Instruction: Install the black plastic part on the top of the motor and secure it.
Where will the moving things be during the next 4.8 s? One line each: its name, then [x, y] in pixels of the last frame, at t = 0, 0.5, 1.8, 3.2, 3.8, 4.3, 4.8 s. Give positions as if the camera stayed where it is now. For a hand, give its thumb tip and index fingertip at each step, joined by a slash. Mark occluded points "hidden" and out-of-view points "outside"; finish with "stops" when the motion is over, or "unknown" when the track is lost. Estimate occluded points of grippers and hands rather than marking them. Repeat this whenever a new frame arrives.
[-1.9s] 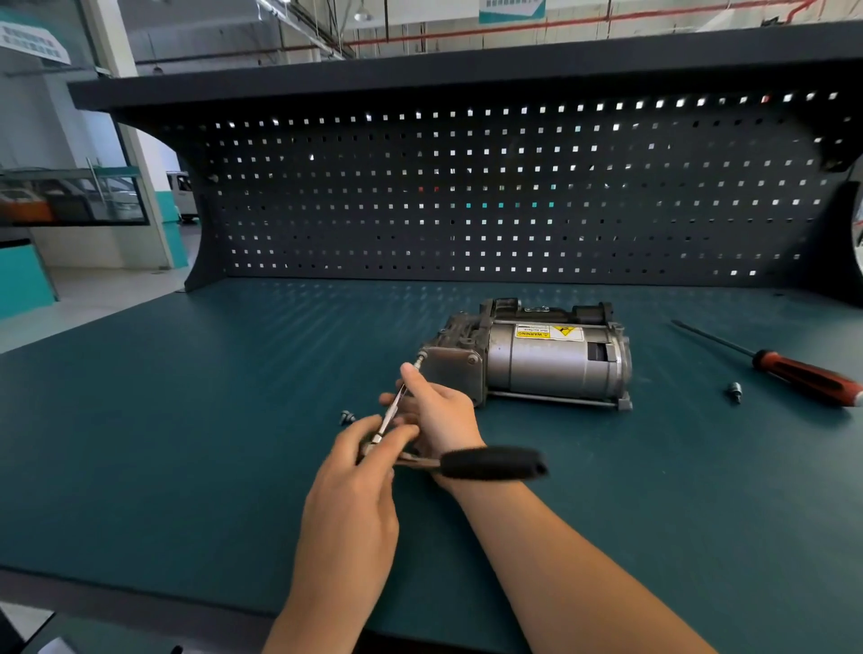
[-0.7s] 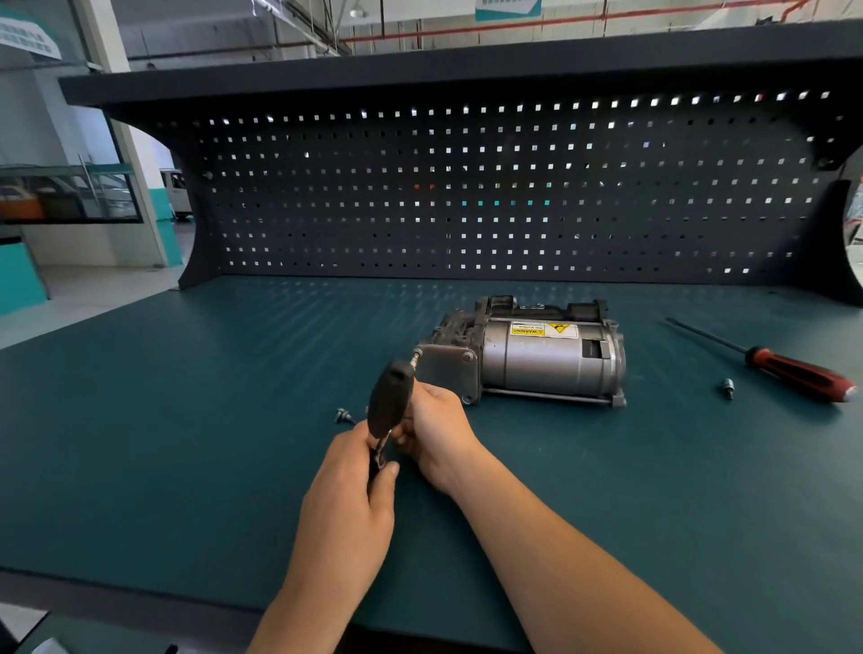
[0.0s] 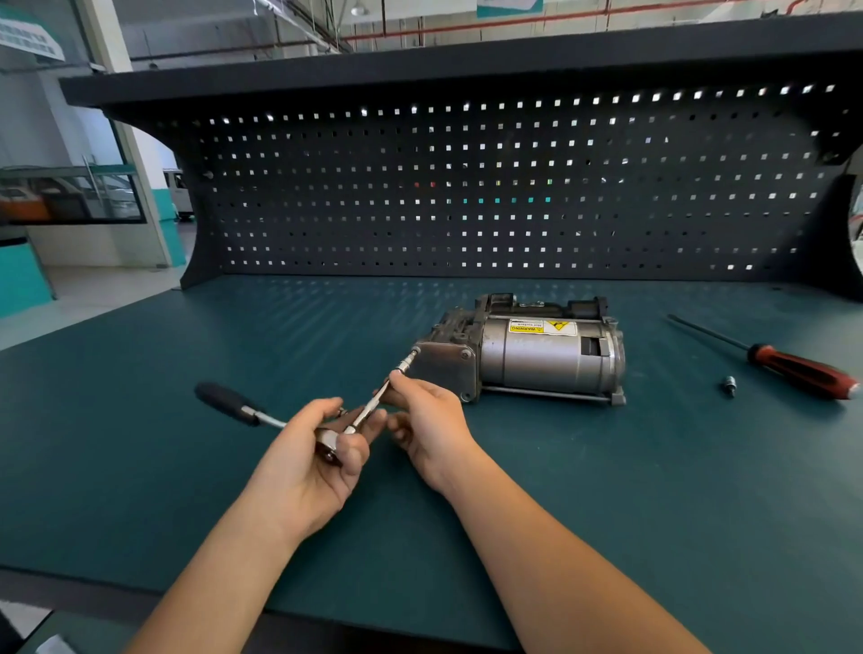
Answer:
ratchet wrench with black handle and extension bit: [286, 425] [302, 429] [278, 434] [300, 442] [291, 433] stops
left hand: [347, 396]/[372, 408] [385, 418]/[392, 380] [342, 432]/[356, 415] [324, 408]/[329, 369] [479, 347]/[446, 328] [480, 350]/[446, 325] [482, 346]/[450, 319]
right hand: [387, 373]/[380, 388] [392, 370]/[382, 392] [371, 383]/[372, 399] [402, 376]/[388, 375] [574, 396]/[606, 398] [571, 391]/[621, 408] [563, 401]/[581, 336]

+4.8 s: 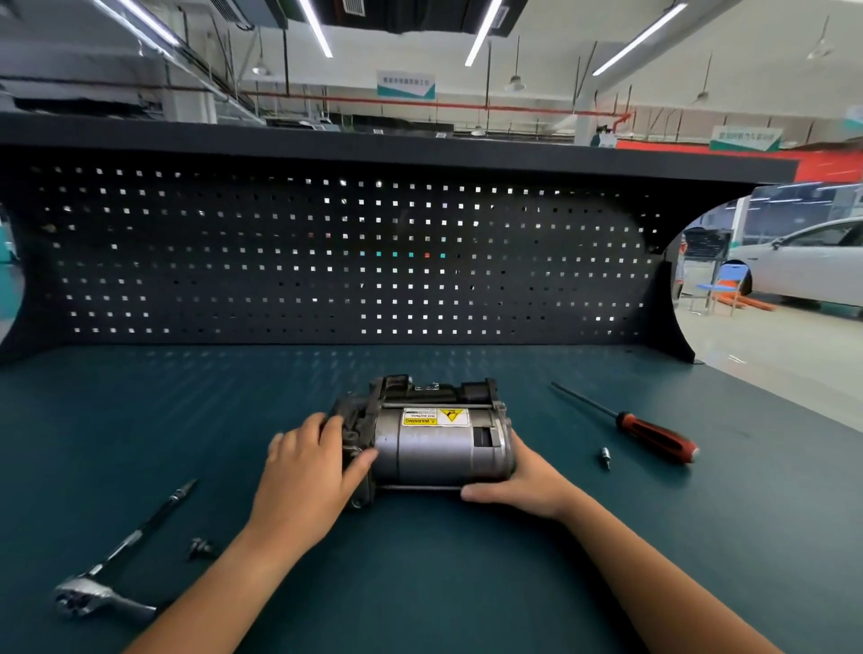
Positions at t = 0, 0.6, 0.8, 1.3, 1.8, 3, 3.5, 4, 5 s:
silver compressor motor with black plastic part: [425, 438] [422, 438] [423, 440] [422, 441] [419, 442] [404, 435] [394, 440] [402, 431] [385, 357]
left hand: [373, 444]/[340, 411] [371, 448]/[340, 414] [369, 449]/[339, 416] [363, 449]/[336, 414] [351, 442]/[335, 412] [433, 474]/[409, 403] [385, 458]/[359, 403] [375, 434]/[330, 339] [389, 318]/[388, 266]
right hand: [460, 494]/[475, 419] [468, 459]/[474, 430] [467, 460]/[473, 436] [500, 454]/[489, 434] [525, 417]/[504, 475] [473, 462]/[498, 463] [449, 486]/[483, 474] [472, 446]/[531, 467] [421, 318]/[438, 305]

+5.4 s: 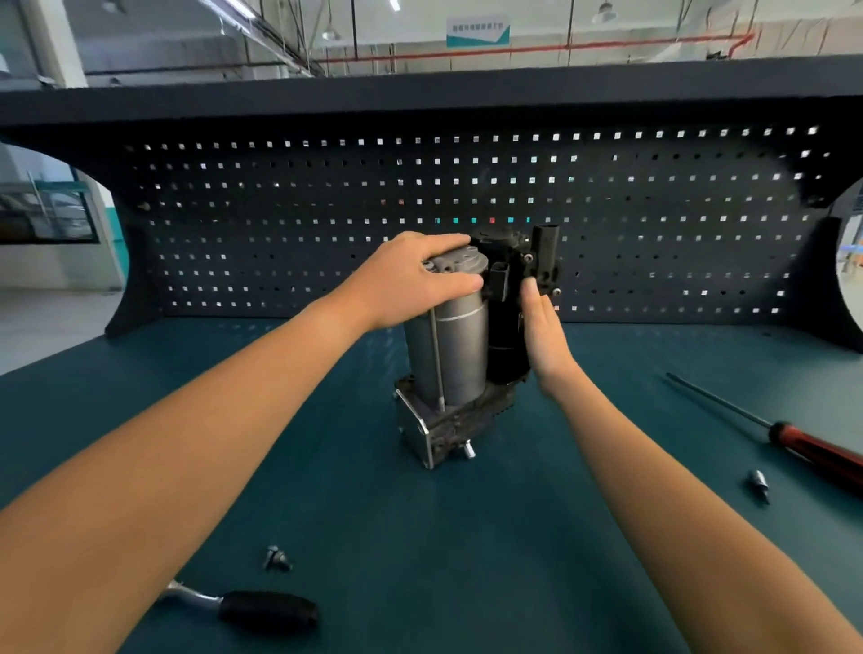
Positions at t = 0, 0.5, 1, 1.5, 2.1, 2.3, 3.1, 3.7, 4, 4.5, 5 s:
silver compressor motor with black plastic part: [465, 348] [457, 345] [455, 349] [431, 343] [400, 352] [402, 369] [402, 418] [399, 430] [447, 448] [500, 450] [500, 450]
left hand: [476, 275]/[470, 230] [477, 258]/[471, 236] [474, 246]/[469, 242] [413, 235]/[421, 237] [352, 238]/[366, 256] [352, 253]/[354, 282] [310, 323]/[314, 356] [317, 377]/[323, 372] [344, 394]/[354, 386] [308, 402]/[320, 379] [287, 546]/[303, 532]
right hand: [518, 281]/[509, 278] [499, 275]/[506, 318] [491, 275]/[484, 295] [457, 263]/[466, 274] [406, 273]/[415, 291] [392, 303]/[408, 320] [373, 360]/[417, 360] [399, 365]/[415, 373] [465, 408]/[451, 388] [572, 455]/[575, 393] [613, 467]/[654, 413]

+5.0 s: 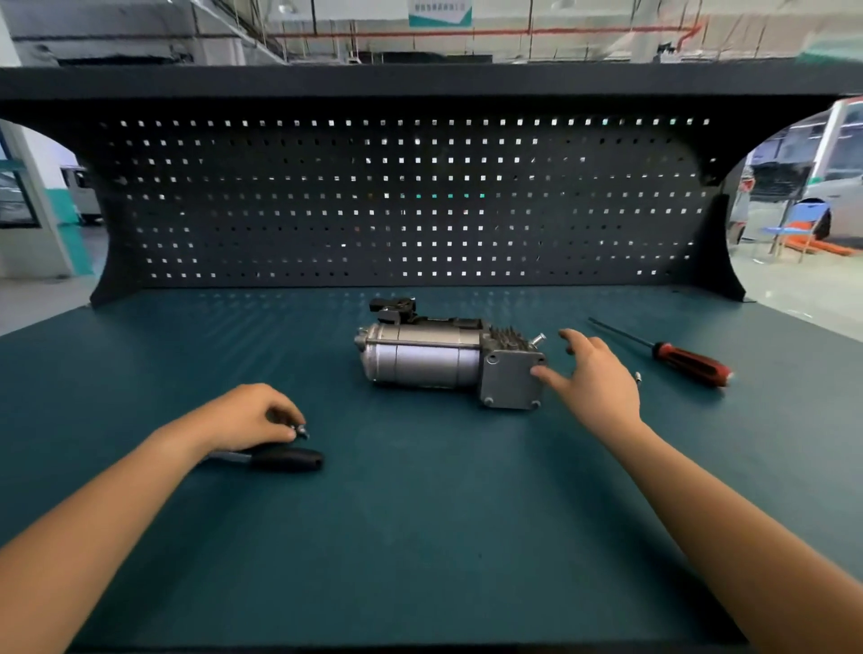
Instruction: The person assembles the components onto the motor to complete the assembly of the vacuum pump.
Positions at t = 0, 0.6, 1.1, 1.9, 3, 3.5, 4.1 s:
ratchet wrench with black handle and extension bit: [236, 457] [236, 457] [236, 457] [242, 438] [285, 397] [375, 396] [380, 428]
small silver screw: [299, 432] [452, 392] [481, 411] hidden hidden hidden hidden
left hand: [293, 433]/[304, 426] [446, 402]/[447, 396] [480, 425]/[483, 414] [261, 451]/[293, 419] [245, 287]/[266, 322] [343, 283]/[339, 328] [355, 328]/[362, 367]
right hand: [531, 363]/[562, 327] [464, 391]/[449, 412] [470, 401]/[464, 404] [493, 365]/[497, 360] [490, 352]/[495, 359] [475, 380]/[468, 412] [455, 425]/[469, 429]

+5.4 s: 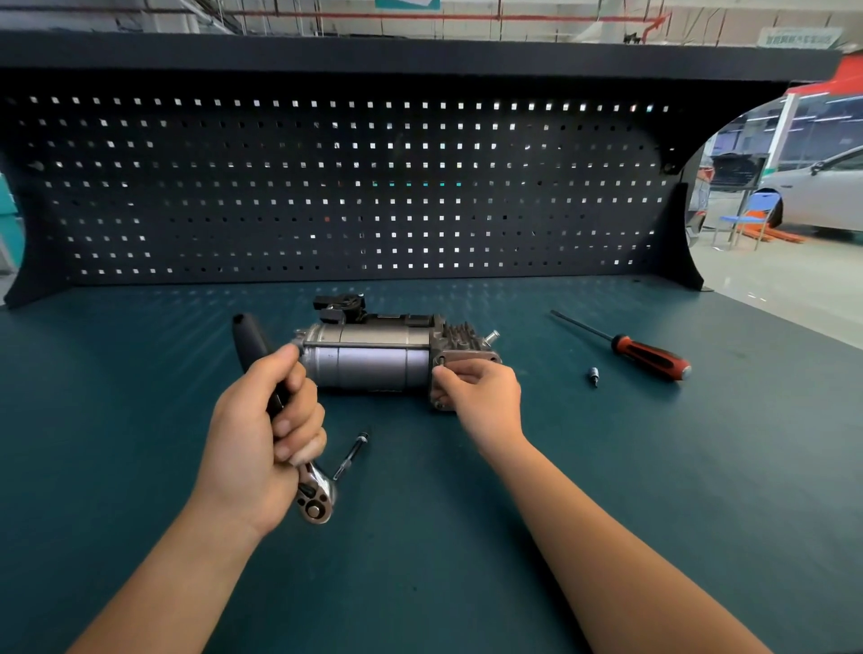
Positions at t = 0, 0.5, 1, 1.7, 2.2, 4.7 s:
ratchet wrench with black handle and extension bit: [302, 465] [304, 467] [305, 470] [304, 472] [342, 481] [413, 443]
left hand: [289, 346]/[290, 394] [288, 347]/[289, 395] [294, 351]/[295, 396] [296, 352]/[296, 396] [292, 356]/[292, 428] [399, 332]/[407, 377]
right hand: [438, 371]/[438, 371] [437, 358]/[436, 366] [440, 354]/[444, 356] [440, 371]/[447, 381] [436, 377]/[406, 391] [426, 370]/[429, 397]

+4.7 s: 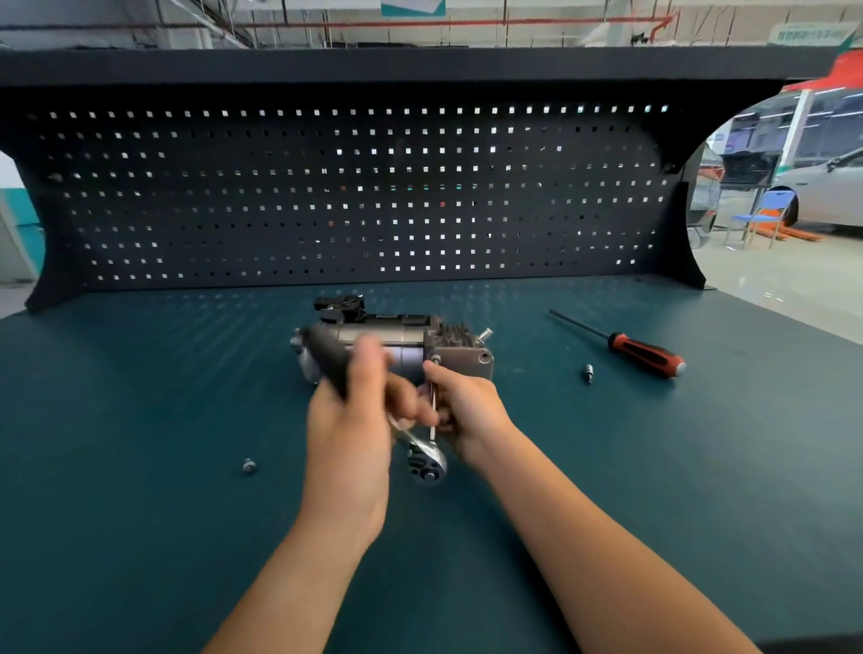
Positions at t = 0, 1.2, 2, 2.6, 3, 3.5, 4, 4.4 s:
ratchet wrench with black handle and extension bit: [402, 434] [470, 436] [399, 425] [477, 464] [365, 429] [425, 400] [475, 445] [345, 462]
left hand: [379, 326]/[391, 369] [448, 423]/[446, 384] [450, 428]/[474, 389] [435, 440]/[430, 449] [437, 393]/[451, 381] [448, 434]/[495, 427] [449, 425]/[447, 418] [423, 417]/[440, 419]

